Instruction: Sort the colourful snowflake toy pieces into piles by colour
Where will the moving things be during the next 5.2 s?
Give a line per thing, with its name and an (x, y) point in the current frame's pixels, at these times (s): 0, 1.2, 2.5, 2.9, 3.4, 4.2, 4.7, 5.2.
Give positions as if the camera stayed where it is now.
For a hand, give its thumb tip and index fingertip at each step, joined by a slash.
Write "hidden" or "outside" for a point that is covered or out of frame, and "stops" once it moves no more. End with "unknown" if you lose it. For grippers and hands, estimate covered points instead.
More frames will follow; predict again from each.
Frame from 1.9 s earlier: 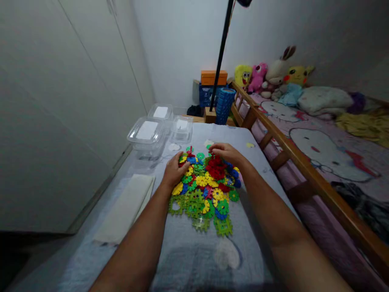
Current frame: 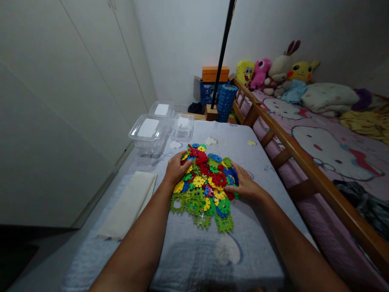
heap of colourful snowflake pieces: (205, 184) (200, 179) (205, 172) (205, 168) (202, 174) (204, 170) (202, 175) (203, 175)
left hand: (191, 161)/(188, 153) (190, 159)/(187, 152) (186, 156)/(187, 152) (187, 157)/(187, 153) (189, 161)/(187, 153) (183, 154)/(187, 154) (189, 159)/(187, 153) (194, 162)/(190, 151)
right hand: (224, 187)/(229, 163) (208, 199)/(210, 172) (184, 207)/(180, 193) (197, 195)/(191, 189) (215, 170)/(210, 158) (199, 179)/(188, 177) (218, 175)/(216, 168) (213, 172)/(210, 170)

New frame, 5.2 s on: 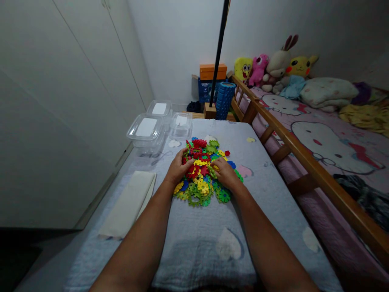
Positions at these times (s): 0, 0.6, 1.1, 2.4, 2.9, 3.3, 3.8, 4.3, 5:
heap of colourful snowflake pieces: (203, 173) (203, 177) (203, 175) (201, 178) (203, 177) (209, 171) (208, 163) (206, 169) (205, 172)
left hand: (194, 160)/(189, 149) (196, 161)/(196, 150) (186, 155)/(186, 149) (176, 148)/(179, 146) (174, 147)/(179, 146) (169, 145)/(177, 146) (181, 149)/(184, 148) (185, 152)/(186, 150) (186, 153)/(188, 150)
right hand: (213, 170)/(210, 168) (208, 156)/(205, 154) (207, 143)/(203, 144) (188, 150)/(188, 144) (188, 170)/(184, 159) (181, 204)/(175, 198) (192, 195)/(189, 179) (210, 194)/(209, 173) (208, 163)/(206, 156)

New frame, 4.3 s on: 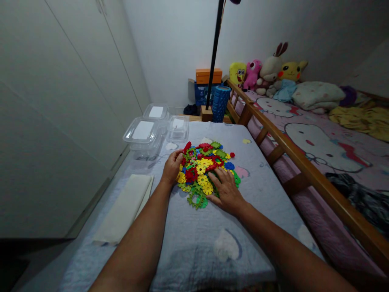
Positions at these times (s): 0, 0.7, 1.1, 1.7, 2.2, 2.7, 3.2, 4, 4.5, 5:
small red toy piece: (232, 155) (232, 155) (232, 155) (233, 154) hidden hidden hidden hidden (222, 138) (208, 134)
right hand: (207, 196)/(207, 175) (205, 165)/(203, 158) (205, 172)/(204, 172) (234, 158)/(231, 152) (230, 158)/(225, 152) (209, 149)/(207, 150) (215, 149)/(212, 148) (229, 164)/(229, 162) (219, 142)/(220, 141) (209, 138)/(207, 136)

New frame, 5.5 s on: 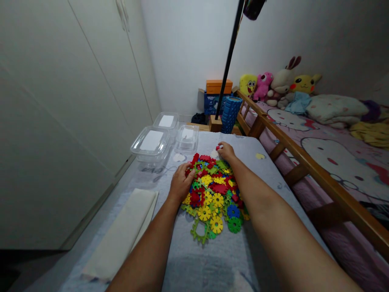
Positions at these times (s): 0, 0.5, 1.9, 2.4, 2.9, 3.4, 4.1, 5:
red toothed toy piece: hidden hidden (199, 163) (203, 163) (203, 167) (225, 146) (220, 146) (218, 145)
right hand: (219, 151)/(217, 146) (216, 151)/(212, 150) (205, 161)/(202, 161) (208, 161)/(204, 163) (207, 169)/(205, 169) (226, 152)/(226, 152) (222, 149)/(223, 150) (213, 168)/(214, 166)

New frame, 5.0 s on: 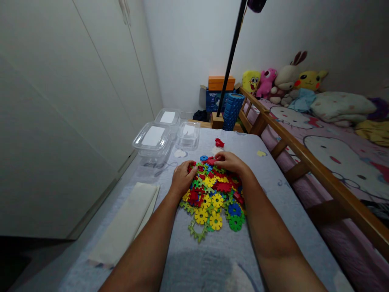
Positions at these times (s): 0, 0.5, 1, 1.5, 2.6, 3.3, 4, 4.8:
red toothed toy piece: (212, 161) (220, 149) (228, 143) (224, 143) stops
lime green toothed toy piece: hidden hidden hidden hidden (231, 162) (231, 162) (231, 160) (246, 150)
right hand: (213, 164)/(214, 162) (220, 152)/(224, 152) (230, 145)/(232, 145) (229, 150)/(228, 148) (227, 145)/(226, 144) (227, 145)/(224, 141) (228, 163)/(229, 158) (248, 149)/(249, 149)

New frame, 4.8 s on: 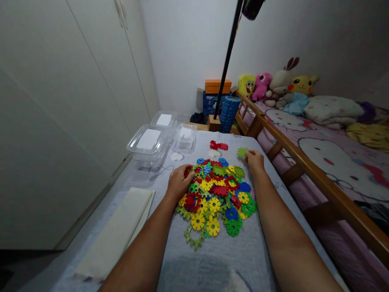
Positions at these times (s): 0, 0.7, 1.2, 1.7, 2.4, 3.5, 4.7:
lime green toothed toy piece: (239, 172) (239, 172) (239, 172) (239, 172) (239, 172) (247, 158) (248, 149)
right hand: (245, 152)/(246, 152) (246, 158)/(245, 155) (231, 154)/(229, 150) (221, 153)/(219, 149) (241, 156)/(242, 151) (251, 158)/(253, 157) (223, 176)/(220, 167)

